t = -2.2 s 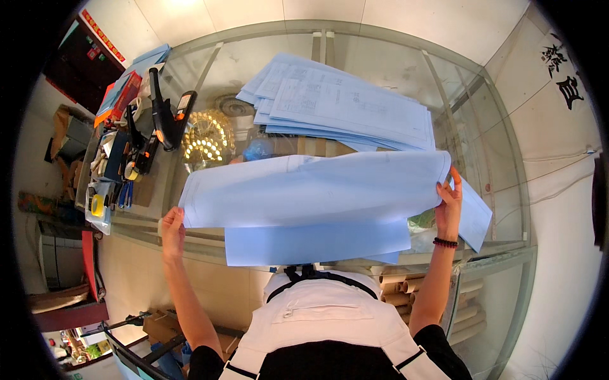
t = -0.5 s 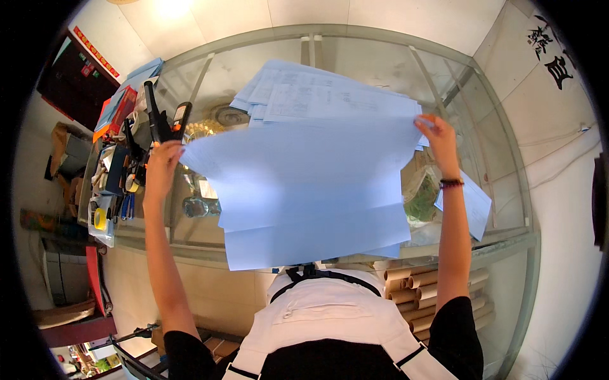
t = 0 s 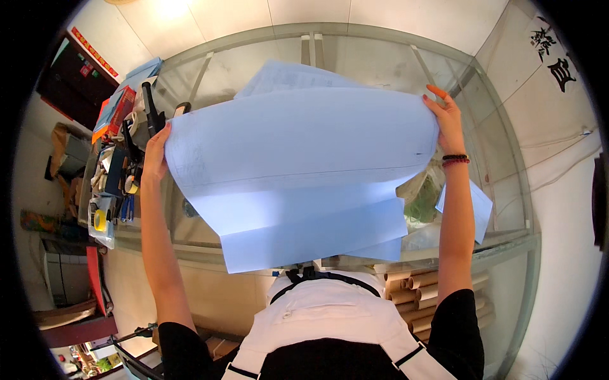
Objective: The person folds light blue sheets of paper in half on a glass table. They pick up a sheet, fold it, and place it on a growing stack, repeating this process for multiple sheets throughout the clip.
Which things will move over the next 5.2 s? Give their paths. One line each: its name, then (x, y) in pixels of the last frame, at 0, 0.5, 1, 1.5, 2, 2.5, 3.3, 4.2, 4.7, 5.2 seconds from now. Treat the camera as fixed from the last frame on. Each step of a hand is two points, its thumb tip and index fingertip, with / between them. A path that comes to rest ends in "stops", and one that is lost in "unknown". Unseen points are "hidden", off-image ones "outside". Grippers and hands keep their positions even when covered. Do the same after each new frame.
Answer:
light blue paper sheet: (306, 171) (311, 196) (317, 195) (315, 218) (317, 237) (320, 227) (319, 234) (314, 239) (317, 237) (317, 234)
left hand: (169, 125)/(180, 129) (205, 194)/(207, 186) (211, 189)/(204, 169) (207, 248)/(208, 236) (227, 258)/(220, 255) (226, 242)/(218, 229) (212, 226)/(215, 218) (229, 250)/(217, 233) (260, 246)/(248, 226) (282, 225)/(275, 204)
right hand: (426, 98)/(427, 89) (406, 173)/(408, 160) (419, 165)/(423, 145) (417, 226)/(411, 208) (406, 241)/(413, 236) (421, 242)/(427, 227) (432, 229)/(423, 223) (400, 247)/(411, 228) (382, 239)/(396, 220) (362, 218)/(369, 199)

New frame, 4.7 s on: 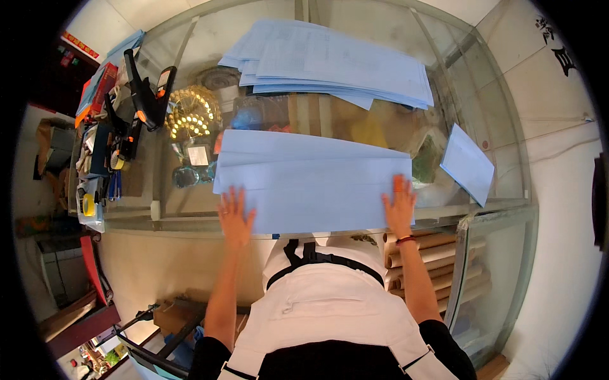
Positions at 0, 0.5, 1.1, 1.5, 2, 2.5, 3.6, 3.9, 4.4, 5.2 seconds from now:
light blue paper sheet: (316, 196) (316, 192) (321, 196) (326, 195) (352, 183) (308, 191) (300, 198) (314, 173) (311, 174) (307, 173)
left hand: (255, 210)/(241, 189) (278, 185)/(269, 164) (307, 231)/(299, 198) (308, 232)/(302, 196) (355, 218)/(360, 167) (350, 209)/(342, 166) (263, 230)/(265, 229) (270, 188)/(270, 184) (271, 190)/(275, 184) (268, 187)/(265, 187)
right hand: (384, 196)/(398, 177) (362, 174)/(369, 155) (401, 211)/(420, 197) (404, 221)/(409, 214) (400, 201)/(402, 192) (349, 218)/(339, 196) (341, 218)/(319, 200) (343, 208)/(327, 186) (323, 211)/(321, 186) (345, 196)/(338, 176)

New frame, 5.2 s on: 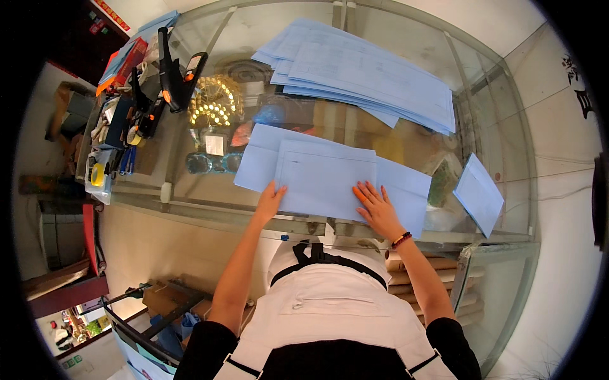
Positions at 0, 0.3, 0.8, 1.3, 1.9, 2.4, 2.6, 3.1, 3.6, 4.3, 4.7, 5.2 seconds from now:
light blue paper sheet: (325, 180) (326, 182) (327, 181) (329, 180) (326, 181) (329, 179) (329, 180) (328, 180) (332, 178) (484, 188) (480, 195) (480, 195)
light blue paper sheet: (324, 142) (324, 142) (324, 142) (324, 142) (324, 142) (324, 142) (324, 142) (324, 142) (324, 142) (338, 181) (345, 182) (355, 190)
left hand: (285, 188)/(281, 187) (285, 186)/(286, 183) (305, 191)/(292, 165) (347, 214)/(349, 184) (347, 212)/(347, 183) (345, 216)/(347, 187) (344, 216)/(346, 188) (344, 215)/(346, 187) (343, 212)/(345, 184) (262, 171)/(241, 152) (254, 169)/(234, 155) (261, 188)/(256, 180)
right hand: (358, 209)/(356, 188) (363, 207)/(358, 189) (363, 207)/(357, 190) (367, 161)/(374, 141) (362, 152)/(358, 141) (369, 217)/(362, 197) (370, 197)/(363, 179) (366, 197)/(376, 161) (362, 212)/(379, 187) (501, 228)/(504, 225) (414, 214)/(428, 213) (431, 228)/(433, 217)

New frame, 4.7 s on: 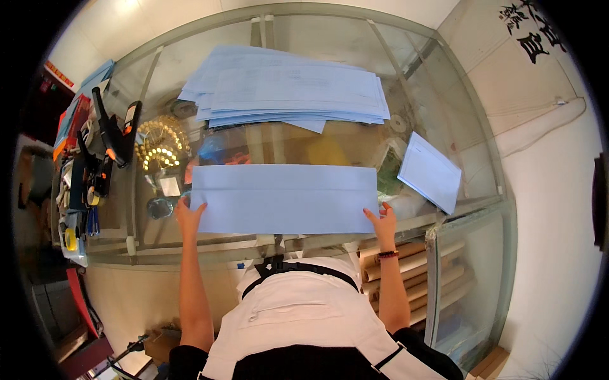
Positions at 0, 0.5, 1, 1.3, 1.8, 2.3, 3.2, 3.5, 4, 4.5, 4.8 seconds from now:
light blue paper sheet: (285, 199) (290, 205) (277, 196) (269, 196) (270, 197) (266, 194) (245, 193) (271, 195) (270, 188) (265, 180) (266, 193)
left hand: (203, 206)/(183, 197) (212, 223)/(207, 216) (254, 212)/(245, 197) (237, 203)/(246, 201) (248, 206)/(250, 201) (249, 204)/(244, 194) (199, 208)/(194, 194) (242, 198)/(242, 193) (241, 200)/(242, 195) (234, 190)/(234, 185) (240, 200)/(240, 194)
right hand: (367, 210)/(383, 205) (385, 221)/(386, 209) (331, 214)/(328, 196) (322, 220)/(298, 204) (323, 219)/(302, 205) (319, 226)/(302, 206) (343, 204)/(346, 166) (307, 210)/(302, 189) (313, 208)/(331, 173) (329, 189)/(323, 162) (318, 218)/(313, 192)

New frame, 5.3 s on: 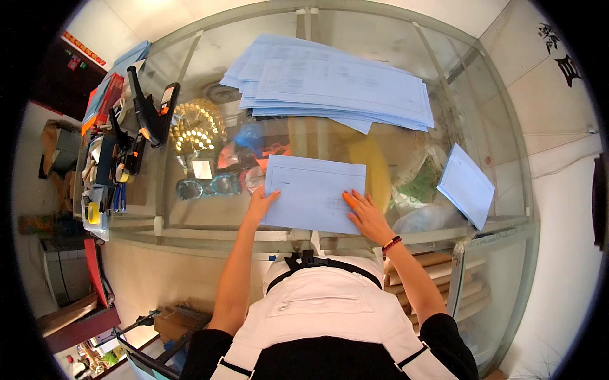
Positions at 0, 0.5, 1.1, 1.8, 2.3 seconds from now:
light blue paper sheet: (314, 194) (322, 168) (320, 142) (310, 178) (333, 184)
left hand: (279, 192)/(278, 185) (275, 182)/(275, 179) (276, 160)/(285, 165) (272, 179)/(272, 174) (303, 186)/(297, 167)
right hand: (349, 215)/(346, 194) (378, 193)/(397, 166) (405, 151)/(402, 135) (371, 191)/(362, 173) (382, 197)/(381, 184)

